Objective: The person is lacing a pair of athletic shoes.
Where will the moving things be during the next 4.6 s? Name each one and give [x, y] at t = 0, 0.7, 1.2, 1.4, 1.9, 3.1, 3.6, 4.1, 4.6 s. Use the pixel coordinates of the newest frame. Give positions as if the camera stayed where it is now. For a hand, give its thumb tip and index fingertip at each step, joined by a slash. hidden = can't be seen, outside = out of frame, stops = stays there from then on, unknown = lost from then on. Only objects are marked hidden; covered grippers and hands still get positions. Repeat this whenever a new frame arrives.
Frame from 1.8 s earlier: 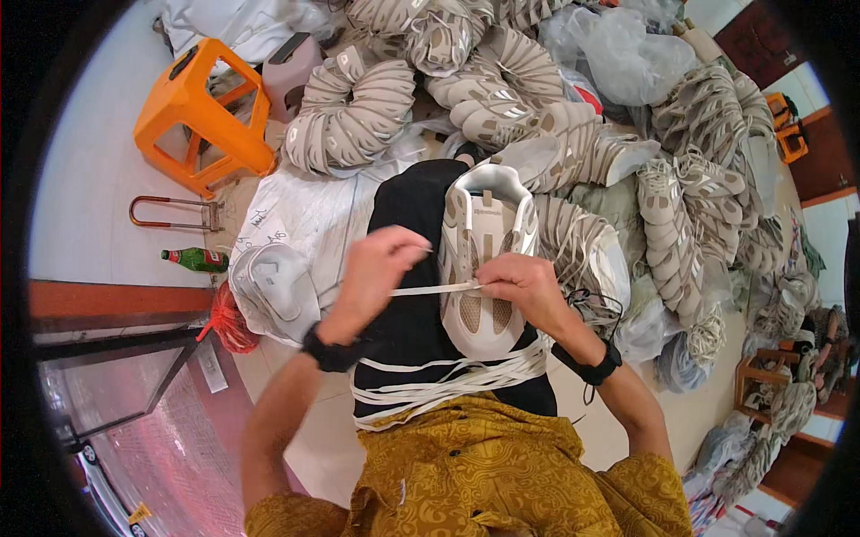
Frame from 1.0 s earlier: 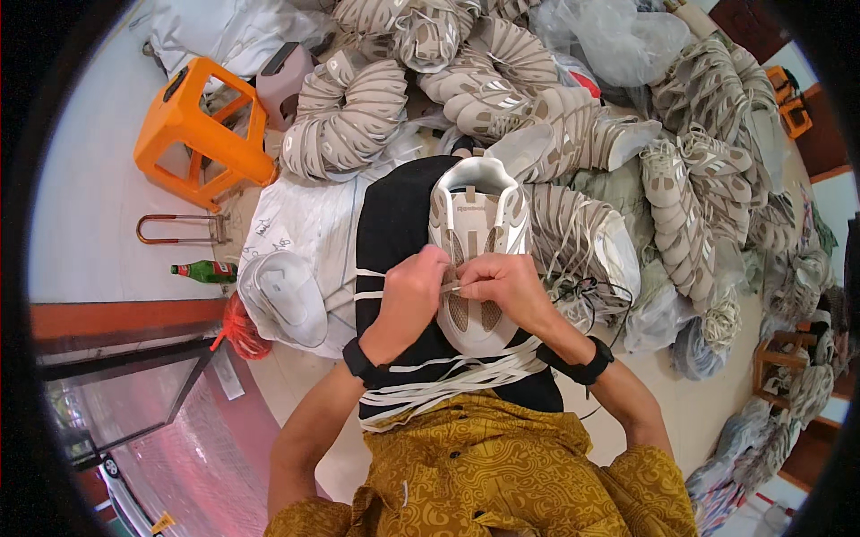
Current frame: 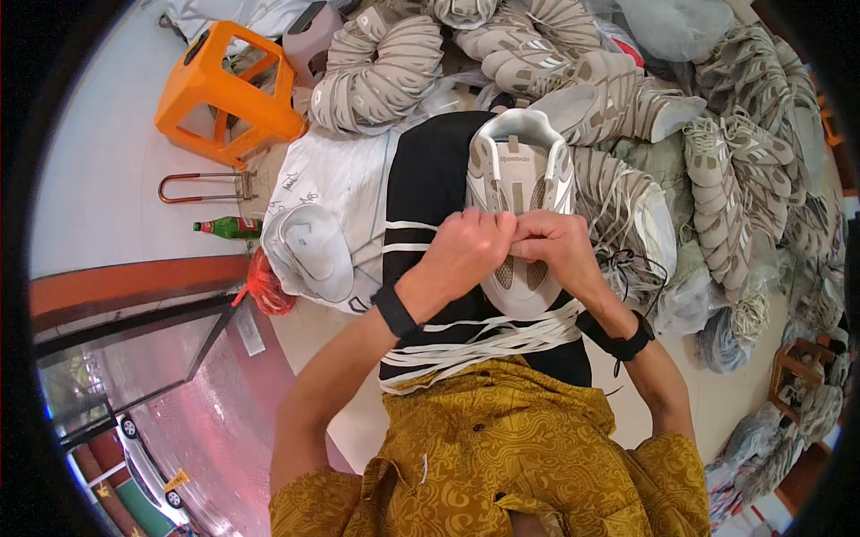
flat off-white shoelace: [414, 238] [494, 241] [510, 237] [505, 239] [526, 240] [528, 238] [519, 231] [534, 229] [524, 234]
left hand: [493, 230]/[492, 229] [496, 224]/[482, 215] [487, 218]/[479, 219] [486, 222]/[480, 221] [517, 209]/[513, 207] [516, 209]/[515, 202] [510, 163]/[515, 174] [517, 178]/[521, 171] [504, 215]/[507, 210]
right hand: [516, 248]/[516, 239] [524, 243]/[522, 237] [527, 240]/[530, 233] [519, 251]/[523, 245] [550, 231]/[552, 226] [549, 231]/[543, 199] [438, 307]/[427, 259] [487, 292]/[480, 263] [535, 197]/[525, 186]

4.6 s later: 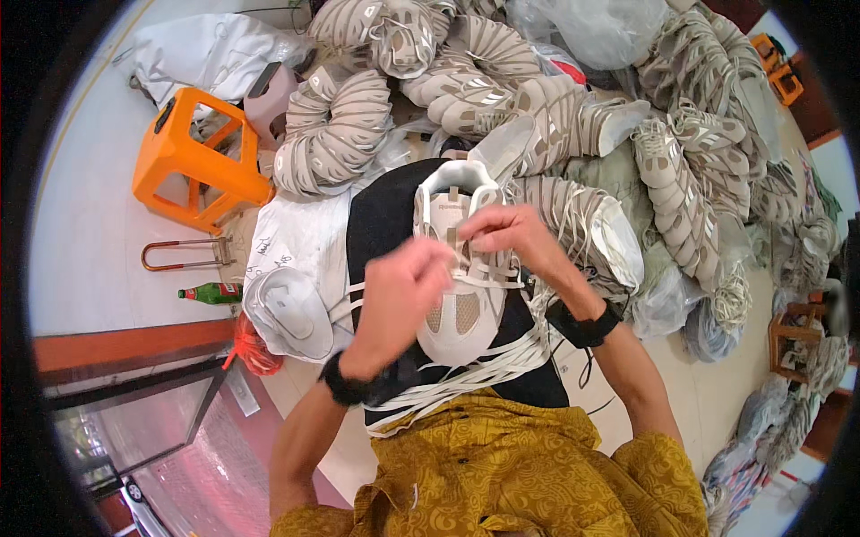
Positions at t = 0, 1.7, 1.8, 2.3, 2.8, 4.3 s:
beige athletic shoe: [460, 263] [471, 253] [470, 251] [471, 253] [476, 245] [468, 255]
flat off-white shoelace: [470, 277] [461, 258] [464, 256] [466, 253] [477, 245] [467, 259]
left hand: [445, 264]/[449, 259] [443, 281]/[443, 264] [443, 275]/[443, 261] [425, 258]/[422, 252] [429, 255]/[435, 240] [401, 252]/[401, 251]
right hand: [479, 240]/[468, 231] [491, 251]/[483, 246] [493, 250]/[485, 246] [506, 228]/[496, 219] [587, 187]/[581, 177] [516, 276]/[502, 263]

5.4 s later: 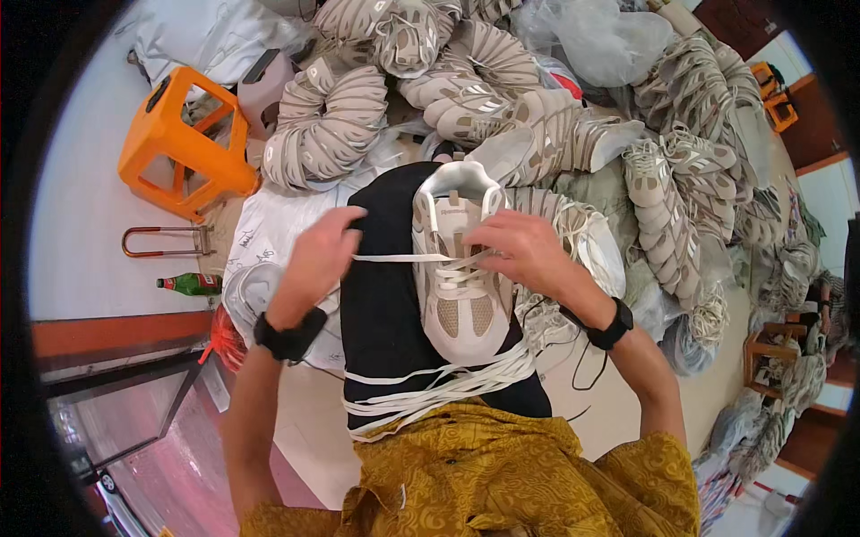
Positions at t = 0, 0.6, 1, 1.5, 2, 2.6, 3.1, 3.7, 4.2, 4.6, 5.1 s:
beige athletic shoe: [462, 263] [459, 263] [461, 263] [460, 265] [461, 263] [443, 272] [464, 263] [462, 265] [474, 256] [482, 252] [462, 264]
flat off-white shoelace: [454, 264] [454, 265] [451, 272] [440, 270] [444, 268] [422, 275] [457, 268] [455, 266] [476, 261] [481, 257] [456, 268]
left hand: [351, 240]/[357, 221] [400, 255]/[394, 255] [398, 258]/[392, 260] [403, 259]/[400, 256] [409, 263]/[402, 260] [343, 257]/[339, 258] [371, 258]/[364, 252] [248, 218]/[266, 218] [90, 317]/[90, 312] [67, 365]/[67, 360] [360, 251]/[366, 240]
right hand: [494, 258]/[480, 240] [490, 244]/[482, 238] [487, 272]/[479, 262] [469, 277]/[460, 268] [476, 291]/[465, 271] [477, 274]/[472, 258] [516, 258]/[510, 238] [680, 190]/[670, 174] unknown

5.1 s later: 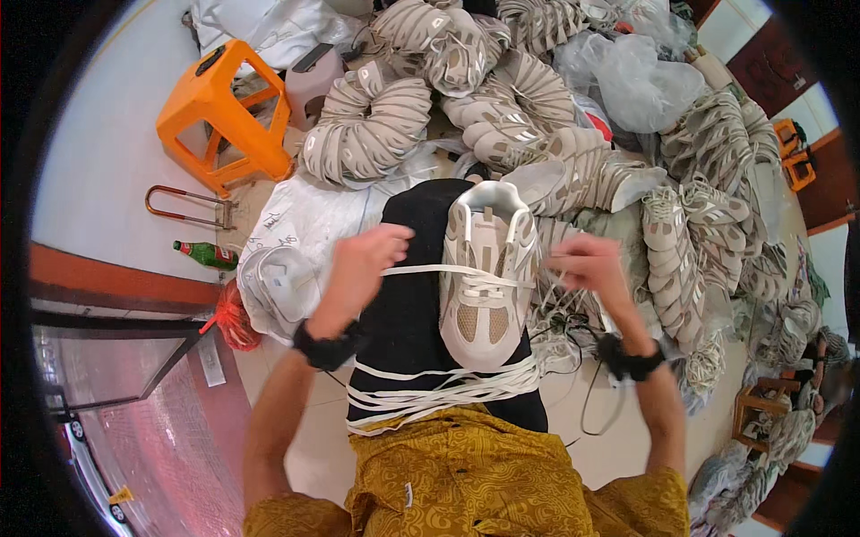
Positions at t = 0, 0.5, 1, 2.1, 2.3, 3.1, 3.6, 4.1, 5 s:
flat off-white shoelace: [481, 278] [463, 281] [462, 294] [483, 294] [486, 294] [486, 298] [479, 288] [471, 273] [481, 278]
left hand: [396, 246]/[402, 237] [447, 273]/[447, 271] [446, 287]/[449, 272] [477, 270]/[476, 267] [482, 274]/[480, 270] [480, 275]/[489, 270] [460, 280]/[455, 294] [417, 231]/[429, 241] [444, 295]/[450, 278]
right hand: [558, 264]/[557, 260] [482, 293]/[478, 291] [473, 300]/[470, 297] [504, 287]/[508, 288] [505, 284]/[510, 288] [507, 287]/[506, 284] [508, 279]/[504, 248] [477, 286]/[477, 283] [520, 282]/[512, 264]

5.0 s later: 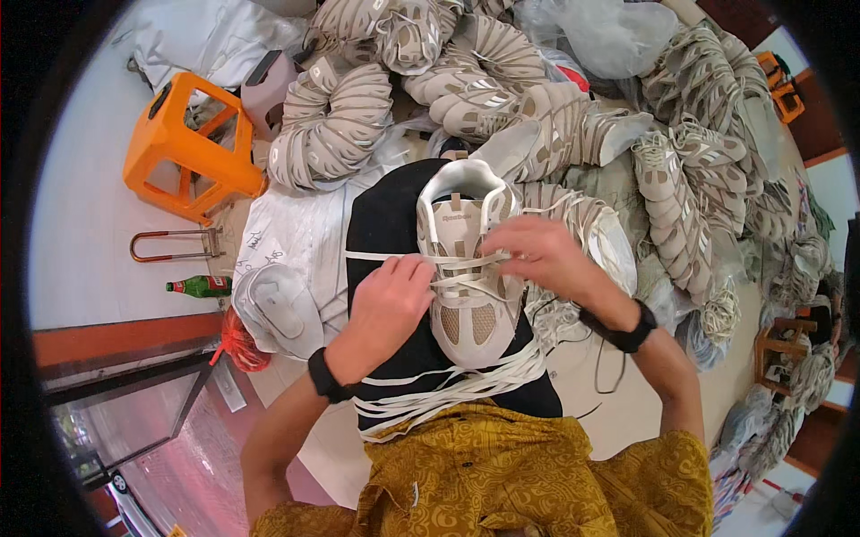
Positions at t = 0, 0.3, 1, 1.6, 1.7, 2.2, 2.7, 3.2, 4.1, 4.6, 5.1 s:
left hand: [426, 294]/[428, 277] [419, 267]/[420, 260] [395, 252]/[394, 251] [408, 256]/[405, 253] [408, 252]/[402, 250] [399, 247]/[394, 250] [317, 238]/[313, 238] [411, 259]/[419, 262] [125, 271]/[133, 258] [131, 298]/[136, 290] [107, 300]/[110, 295]
right hand: [504, 267]/[492, 250] [480, 264]/[469, 257] [528, 296]/[522, 276] [521, 277]/[521, 270] [523, 292]/[520, 283] [518, 296]/[518, 285] [540, 266]/[537, 243] [584, 232]/[579, 233] [784, 208]/[780, 196] [814, 239]/[812, 227] [706, 175]/[704, 156]

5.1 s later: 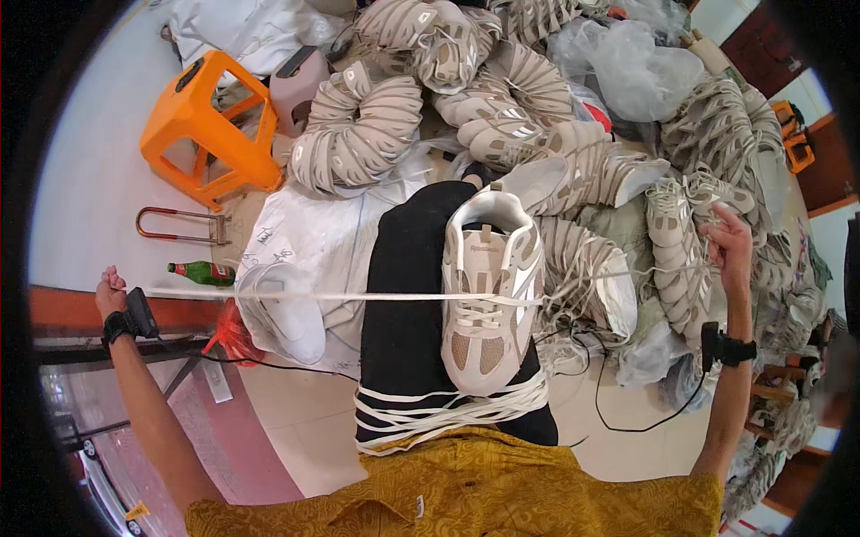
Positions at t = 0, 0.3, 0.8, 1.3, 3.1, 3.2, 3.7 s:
flat off-white shoelace: [480, 299] [480, 296] [465, 294] [385, 293] [494, 304] [480, 296] [491, 283]
left hand: [106, 269]/[109, 265] [161, 240]/[168, 226] [447, 283]/[445, 280] [455, 301]/[457, 294] [483, 284]/[478, 283] [468, 293]/[465, 296] [311, 223]/[332, 212]
right hand: [716, 228]/[716, 210] [635, 232]/[629, 233] [483, 298]/[481, 297] [481, 306]/[475, 298] [515, 287]/[514, 262] [515, 287]/[506, 260] [584, 269]/[576, 263]

